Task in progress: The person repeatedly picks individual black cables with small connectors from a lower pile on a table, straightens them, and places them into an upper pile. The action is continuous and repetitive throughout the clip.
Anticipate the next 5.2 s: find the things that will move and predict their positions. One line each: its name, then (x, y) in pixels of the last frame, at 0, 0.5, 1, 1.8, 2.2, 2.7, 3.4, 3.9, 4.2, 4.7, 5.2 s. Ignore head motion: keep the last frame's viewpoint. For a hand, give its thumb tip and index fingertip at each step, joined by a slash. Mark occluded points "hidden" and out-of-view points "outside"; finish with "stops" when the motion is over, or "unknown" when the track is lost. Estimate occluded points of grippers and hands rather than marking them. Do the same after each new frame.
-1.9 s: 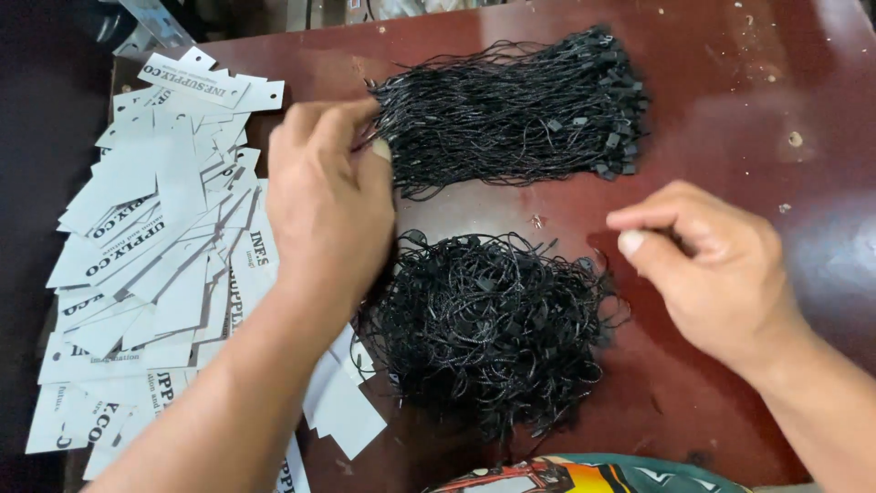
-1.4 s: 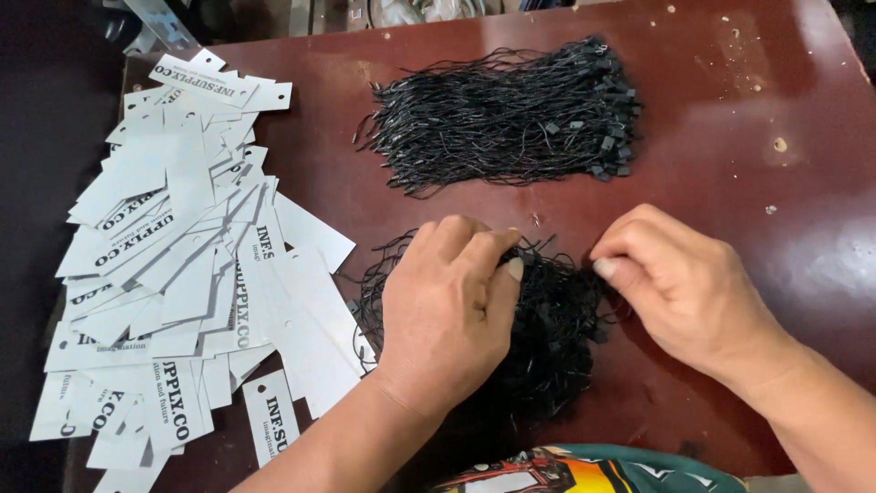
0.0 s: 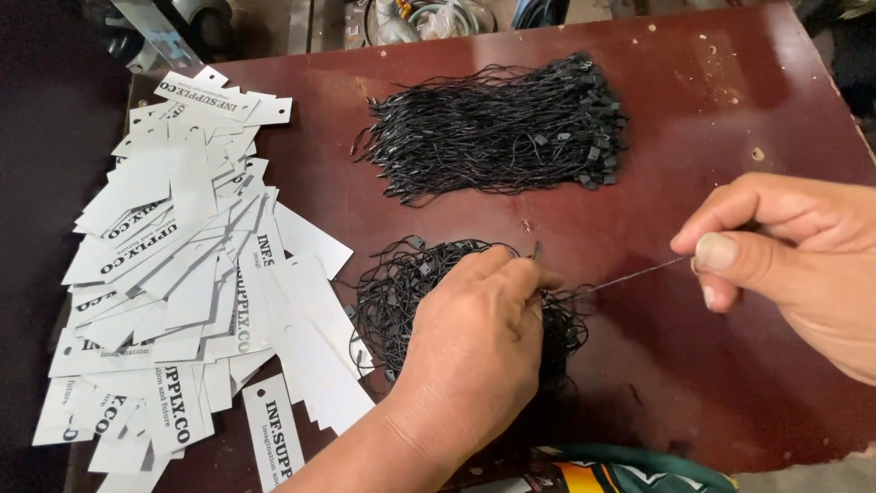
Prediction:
black cable with small connector: (602, 285) (655, 256) (669, 219) (524, 180) (523, 94) (506, 100) hidden hidden hidden hidden hidden
black cable with small connector: hidden hidden hidden hidden hidden hidden hidden (583, 290) (612, 306) (659, 257) (632, 222)
left hand: (524, 298)/(557, 289) (611, 292)/(606, 318) (622, 337)/(555, 182) (388, 213)/(389, 230) (396, 111)/(396, 127) (395, 123)/(392, 134) (503, 279)/(509, 259) (490, 288)/(499, 269) (643, 338)/(605, 277) (526, 310)/(527, 277) (580, 319)/(553, 259)
right hand: (695, 247)/(683, 246) (779, 166)/(751, 160) (782, 265)/(732, 200) (655, 155)/(659, 139) (642, 75)/(641, 65) (612, 84)/(612, 79) (598, 286)/(584, 283) (633, 280)/(635, 262) (642, 302)/(632, 283) (769, 201)/(809, 206) (719, 236)/(708, 211)

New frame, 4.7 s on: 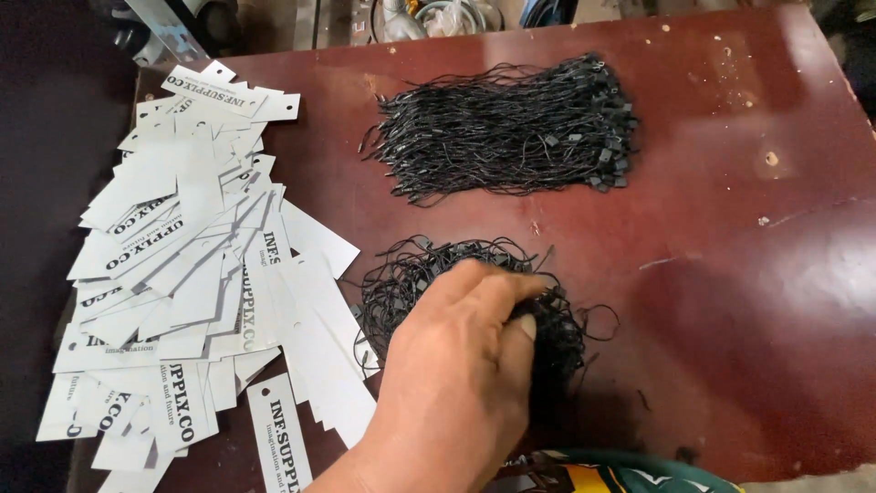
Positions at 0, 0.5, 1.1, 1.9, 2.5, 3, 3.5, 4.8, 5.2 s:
black cable with small connector: (671, 260) (641, 224) (554, 200) (511, 105) hidden hidden hidden hidden hidden
black cable with small connector: hidden hidden hidden hidden hidden (615, 266) (717, 268) (515, 108) hidden
left hand: (534, 313)/(535, 278) (592, 324)/(563, 262) (411, 252)/(422, 272) (396, 119)/(394, 126) (488, 257)/(498, 218) (581, 298)/(579, 305) (538, 304)/(521, 225) (405, 129)/(396, 133) (425, 199)/(429, 178)
right hand: (786, 204)/(828, 211) (731, 239)/(721, 213) (704, 167)/(717, 140) (625, 89)/(624, 82) (529, 275)/(544, 274) (699, 201)/(686, 183) (842, 126)/(835, 145) (623, 92)/(622, 82) (558, 267)/(541, 262)

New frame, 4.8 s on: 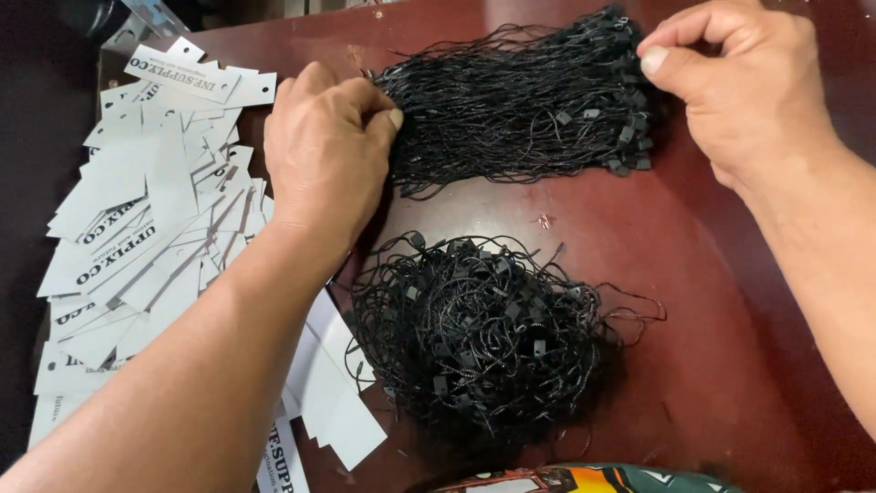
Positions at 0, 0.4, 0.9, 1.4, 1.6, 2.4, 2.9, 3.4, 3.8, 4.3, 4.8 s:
black cable with small connector: hidden hidden (588, 288) (579, 322) (678, 264) (714, 261) (672, 254) (516, 46) (511, 69) hidden hidden
left hand: (396, 112)/(386, 118) (414, 204)/(419, 177) (470, 300)/(475, 274) (616, 373)/(594, 268) (557, 330)/(540, 338) (581, 343)/(582, 355) (606, 328)/(616, 353) (377, 68)/(378, 84) (386, 100)/(384, 86) (473, 309)/(476, 291) (468, 305)/(475, 284)
right hand: (648, 59)/(647, 47) (569, 277)/(549, 271) (663, 257)/(632, 239) (613, 315)/(589, 291) outside (792, 212)/(761, 202) (751, 161)/(748, 135) (647, 19)/(674, 16) (641, 50)/(638, 35) (556, 283)/(547, 268) (571, 290)/(565, 290)

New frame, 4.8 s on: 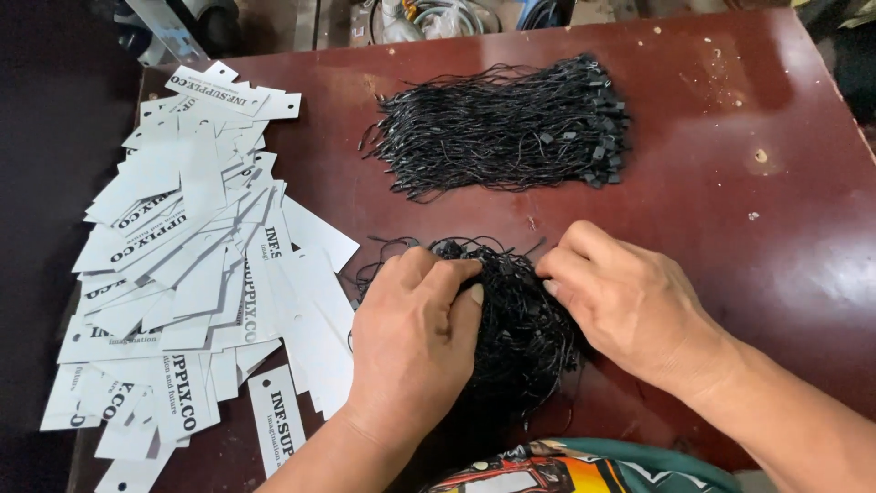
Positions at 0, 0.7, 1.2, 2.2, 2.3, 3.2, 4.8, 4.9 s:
black cable with small connector: hidden (553, 264) (564, 262) (620, 227) (597, 232) (637, 259) (508, 77) (508, 83)
left hand: (469, 284)/(474, 268) (471, 291)/(472, 272) (473, 290)/(475, 267) (522, 270)/(526, 262) (498, 274)/(501, 261) (523, 306)/(524, 326) (399, 88)/(392, 96) (404, 99)/(390, 108)
right hand: (557, 279)/(551, 279) (594, 272)/(603, 265) (617, 265)/(600, 250) (739, 180)/(739, 157) (710, 195)/(710, 176) (760, 193)/(746, 176) unknown

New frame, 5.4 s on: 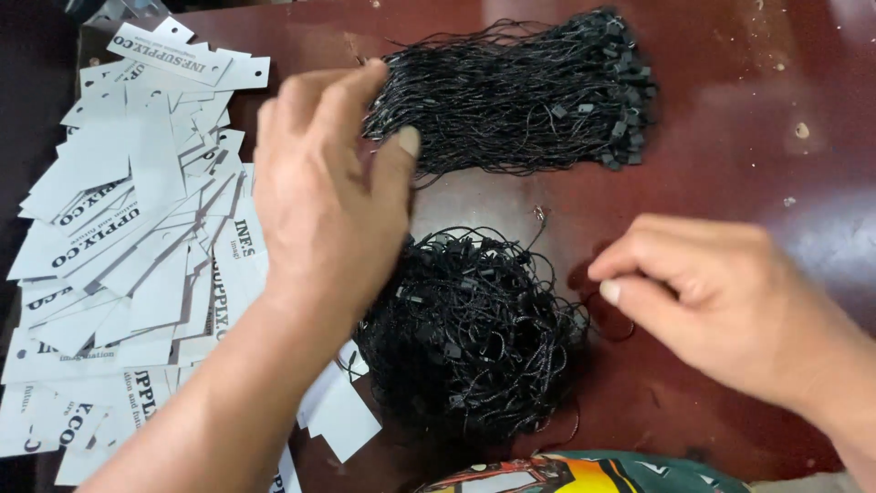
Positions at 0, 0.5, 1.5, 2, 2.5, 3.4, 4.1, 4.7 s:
black cable with small connector: hidden (582, 304) (599, 335) (646, 301) (620, 306) (581, 148) (502, 46) hidden
left hand: (407, 136)/(375, 71) (485, 258)/(484, 226) (478, 263)/(485, 228) (690, 332)/(680, 266) (592, 304)/(607, 330) (433, 201)/(445, 227) (364, 60)/(362, 71) (467, 243)/(473, 217)
right hand: (607, 275)/(599, 272) (622, 290)/(623, 302) (645, 313)/(628, 287) (685, 278)/(692, 249) (674, 269)/(660, 207) (794, 85)/(756, 56) unknown

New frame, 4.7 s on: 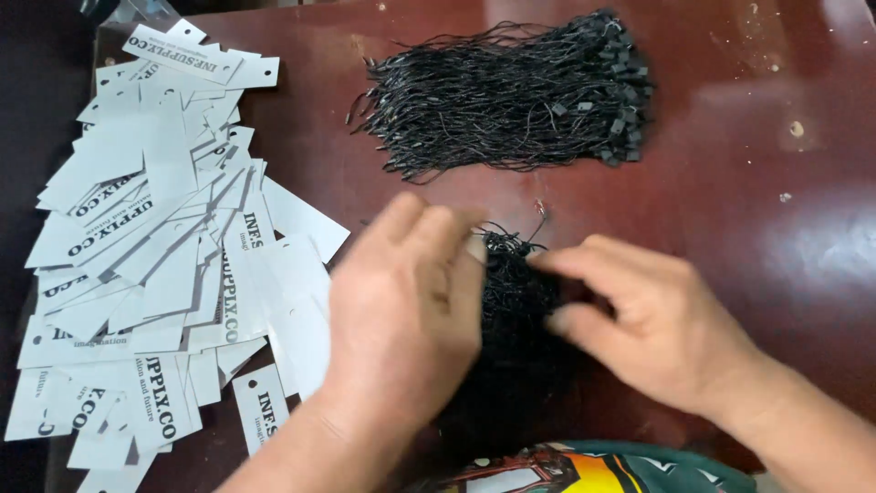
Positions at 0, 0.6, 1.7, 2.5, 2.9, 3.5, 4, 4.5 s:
black cable with small connector: hidden hidden (582, 330) (651, 264) (662, 264) (518, 54) hidden hidden
left hand: (468, 234)/(474, 210) (489, 272)/(493, 253) (576, 325)/(554, 341) (585, 325)/(562, 357) (656, 340)/(613, 239) (391, 71)/(392, 78) (422, 145)/(413, 99) (623, 369)/(594, 256)
right hand: (564, 294)/(550, 274) (623, 285)/(607, 266) (594, 328)/(594, 311) (773, 169)/(763, 175) (732, 206)/(720, 182) (638, 39)/(700, 35) (570, 251)/(572, 245) (631, 313)/(612, 302)

